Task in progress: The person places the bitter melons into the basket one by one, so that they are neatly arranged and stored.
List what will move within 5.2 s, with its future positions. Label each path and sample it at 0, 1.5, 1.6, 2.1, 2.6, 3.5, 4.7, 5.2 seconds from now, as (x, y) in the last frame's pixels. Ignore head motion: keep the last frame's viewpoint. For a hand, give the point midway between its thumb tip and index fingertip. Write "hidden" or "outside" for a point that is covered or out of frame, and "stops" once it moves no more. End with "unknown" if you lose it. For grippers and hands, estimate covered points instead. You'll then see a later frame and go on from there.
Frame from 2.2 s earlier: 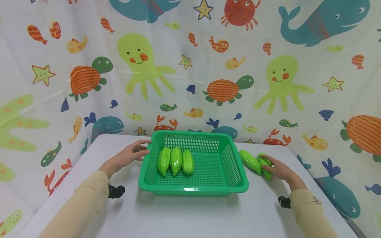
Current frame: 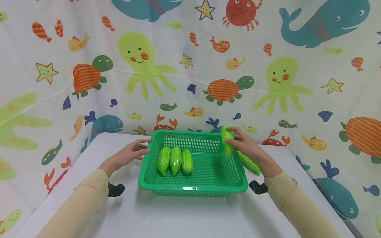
light green bitter melon: (227, 140) (206, 146) (205, 147) (201, 156) (200, 160) stops
right hand: (223, 135) (199, 141) (197, 142) (194, 151) (192, 157) (190, 156) (217, 142) (235, 144)

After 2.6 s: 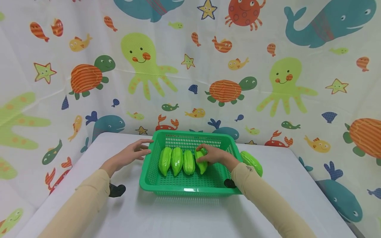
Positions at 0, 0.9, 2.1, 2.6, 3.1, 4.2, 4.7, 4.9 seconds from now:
right hand: (193, 157) (192, 157) (219, 143) (236, 145) (250, 152) (247, 159) (245, 161) (244, 161)

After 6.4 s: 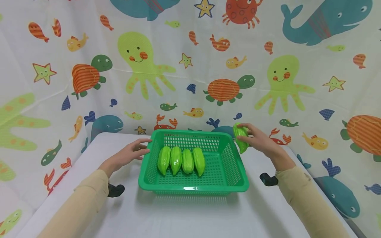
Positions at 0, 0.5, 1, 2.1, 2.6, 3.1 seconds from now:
light green bitter melon: (240, 138) (226, 136) (216, 140) (212, 157) (210, 159) (203, 152)
right hand: (235, 132) (219, 129) (208, 134) (203, 152) (202, 154) (197, 149)

